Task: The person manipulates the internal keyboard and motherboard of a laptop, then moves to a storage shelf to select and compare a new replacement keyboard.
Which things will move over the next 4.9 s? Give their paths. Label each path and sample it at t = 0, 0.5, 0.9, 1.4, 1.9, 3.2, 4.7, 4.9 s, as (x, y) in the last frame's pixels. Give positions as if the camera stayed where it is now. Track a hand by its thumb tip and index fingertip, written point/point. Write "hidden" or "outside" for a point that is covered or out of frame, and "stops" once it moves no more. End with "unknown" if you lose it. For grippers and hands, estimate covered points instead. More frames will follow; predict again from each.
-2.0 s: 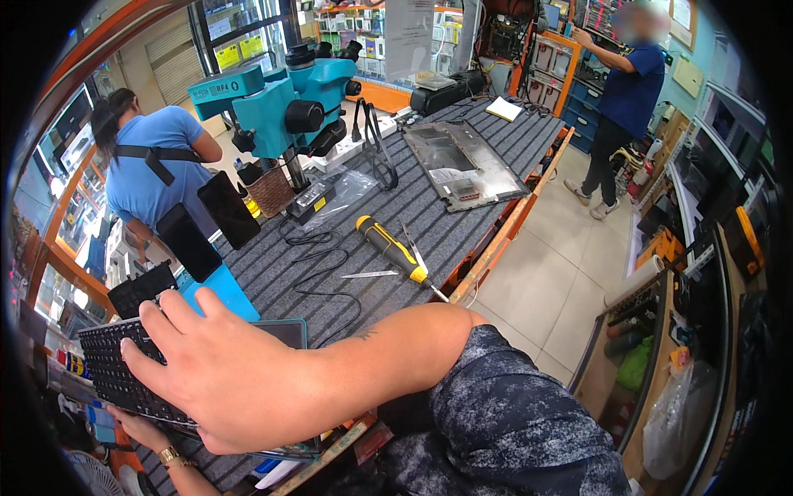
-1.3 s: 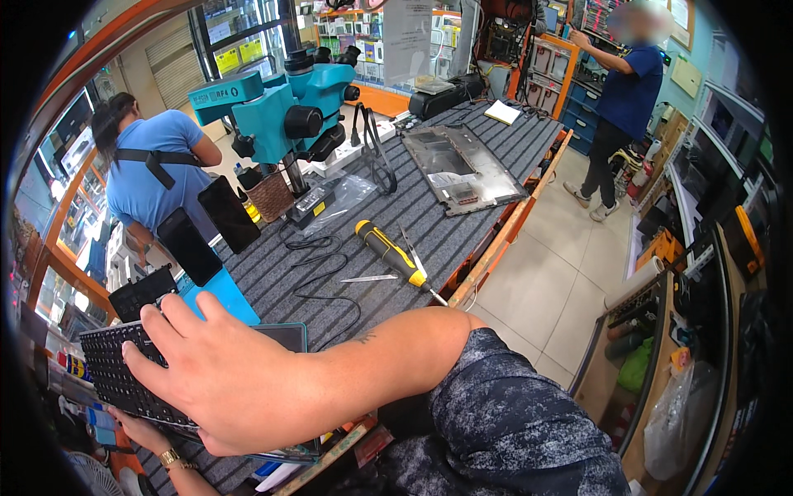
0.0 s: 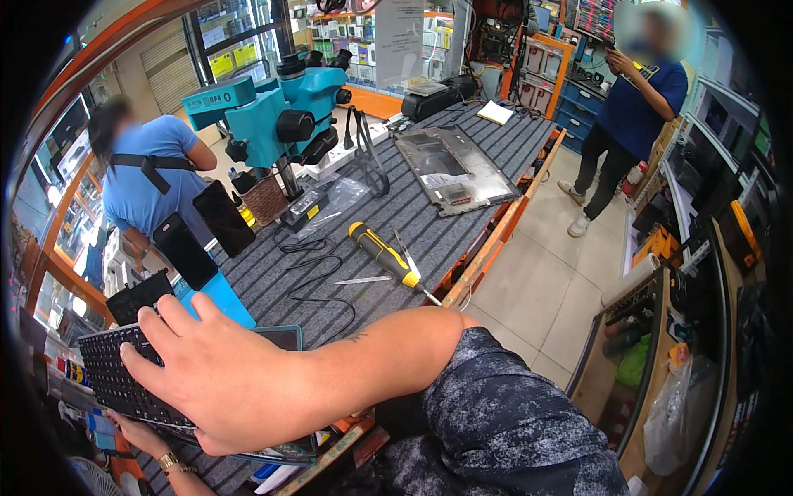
black laptop keyboard: (131, 374) (131, 376) (132, 376) (131, 374) (132, 374) (133, 373) (132, 391) (129, 393)
left hand: (124, 412)/(108, 404) (124, 412)/(110, 404) (123, 412)/(107, 404) (122, 412)/(108, 407) (125, 414)/(109, 405) (124, 414)/(106, 406) (111, 415)/(130, 393) (112, 418)/(127, 393)
right hand: (208, 425)/(144, 343) (206, 425)/(142, 344) (206, 426)/(143, 343) (205, 425)/(144, 344) (206, 426)/(143, 343) (206, 422)/(146, 342) (219, 403)/(130, 350) (220, 405)/(127, 352)

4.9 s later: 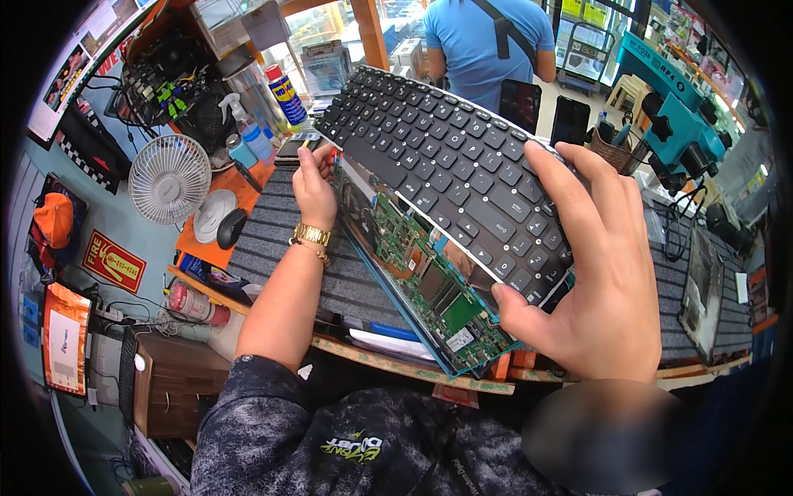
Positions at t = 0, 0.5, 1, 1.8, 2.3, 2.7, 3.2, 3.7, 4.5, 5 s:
black laptop keyboard: (451, 170) (486, 175) (501, 176) (502, 175) (516, 181) (518, 176) stops
left hand: (297, 150)/(335, 148) (288, 154)/(312, 158) (290, 149)/(315, 150) (292, 148)/(315, 153) (289, 148)/(310, 154) (292, 151)/(301, 150) (297, 163)/(287, 146) (293, 149)/(307, 159) (293, 160)/(283, 145) (293, 157)/(291, 150)
right hand: (537, 287)/(540, 153) (505, 281)/(543, 159) (509, 288)/(550, 165) (510, 285)/(552, 163) (517, 278)/(557, 168) (503, 282)/(552, 169) (505, 282)/(551, 169) (499, 280)/(551, 171) (510, 278)/(550, 167) unknown

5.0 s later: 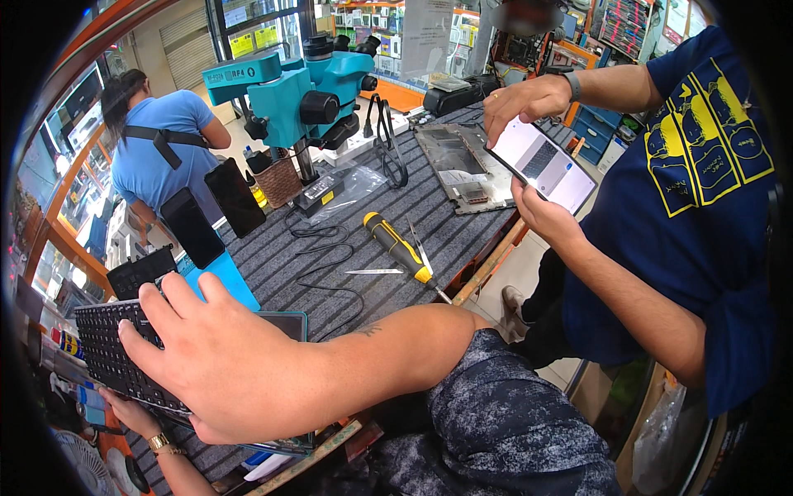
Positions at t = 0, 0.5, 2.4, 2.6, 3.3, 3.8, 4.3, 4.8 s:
black laptop keyboard: (132, 355) (133, 353) (128, 359) (132, 363) (123, 372) (123, 375) (132, 367) (160, 334)
left hand: (114, 391)/(110, 387) (105, 390)/(121, 391) (115, 391)/(108, 381) (110, 389)/(119, 371) (106, 389)/(122, 366) (97, 388)/(90, 369) (118, 387)/(74, 321) (114, 364)/(83, 287)

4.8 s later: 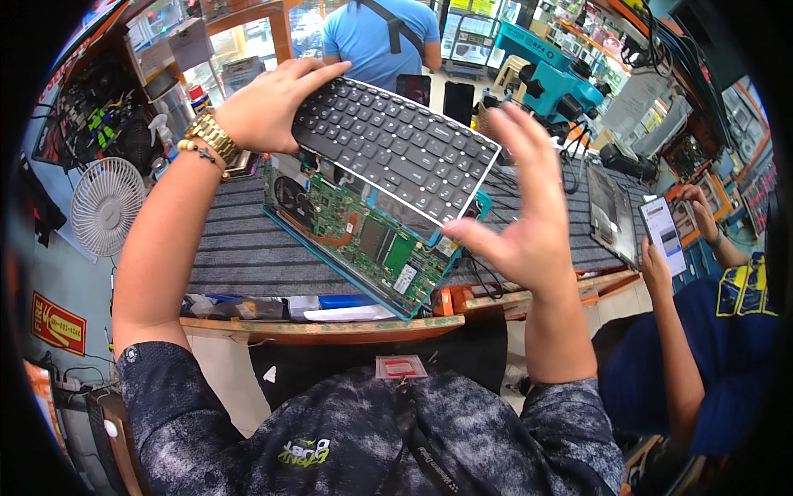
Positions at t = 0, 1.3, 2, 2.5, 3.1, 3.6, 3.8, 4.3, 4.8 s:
black laptop keyboard: (390, 146) (395, 147) (407, 146) (418, 137) stops
black charger cable: (488, 275) (506, 233) (498, 257) stops
left hand: (301, 136)/(354, 63) (296, 133)/(355, 62) (304, 133)/(353, 63) (318, 132)/(361, 67) unknown
right hand: (465, 218)/(501, 131) (524, 262)/(528, 258) (333, 252)/(338, 246) (331, 191)/(337, 188) (330, 185)/(336, 184) (330, 184)/(334, 182) (323, 185)/(328, 180) (319, 185)/(324, 180) (317, 184)/(323, 180)

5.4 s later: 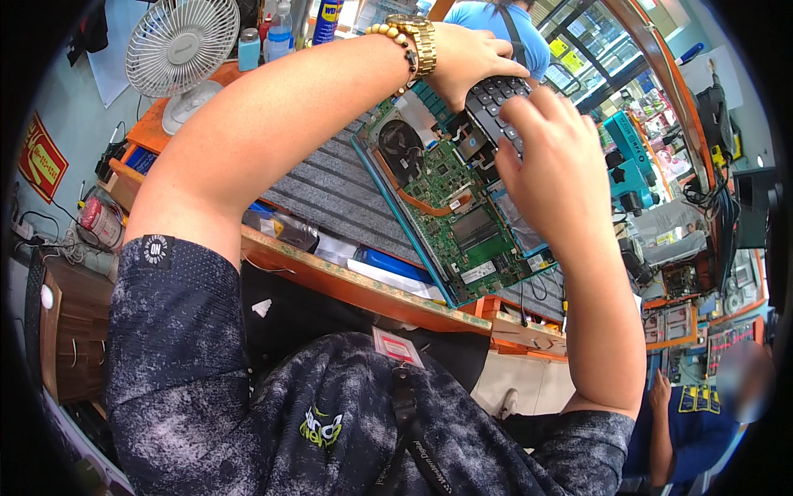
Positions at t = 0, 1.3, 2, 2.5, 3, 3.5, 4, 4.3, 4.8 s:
black laptop keyboard: (511, 124) (557, 153) (559, 151) (561, 146) (544, 132) (541, 143) (556, 234) (606, 301) (645, 316)
left hand: (457, 101)/(529, 76) (453, 104)/(528, 77) (454, 99)/(526, 72) (458, 95)/(525, 62) (462, 86)/(539, 34) (465, 85)/(547, 35) (574, 117)/(683, 125) (617, 202)/(698, 231) (474, 207)/(535, 118)
right hand: (510, 142)/(511, 127) (464, 156)/(468, 134) (468, 132)/(472, 128) (470, 125)/(475, 114) (570, 95)/(591, 39) (651, 160)/(640, 133) (662, 312)/(588, 262) (643, 399)/(581, 339) (624, 368)/(630, 332)

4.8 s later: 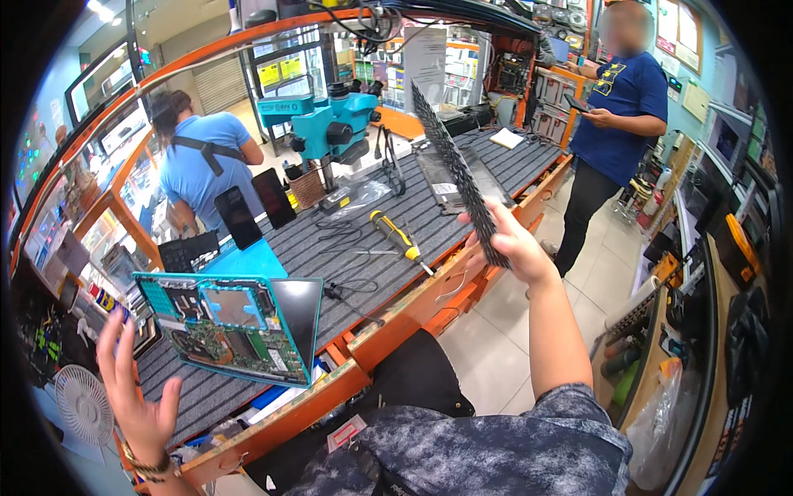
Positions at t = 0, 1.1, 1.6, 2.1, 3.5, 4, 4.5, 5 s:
left hand: (176, 379)/(131, 325) (211, 422)/(191, 407) (209, 411)/(196, 403) (216, 418)/(198, 403) outside outside outside unknown
right hand: (493, 242)/(474, 201) (408, 248)/(419, 222) (375, 291)/(376, 265) (372, 287)/(374, 263) (294, 449)/(303, 443) outside unknown

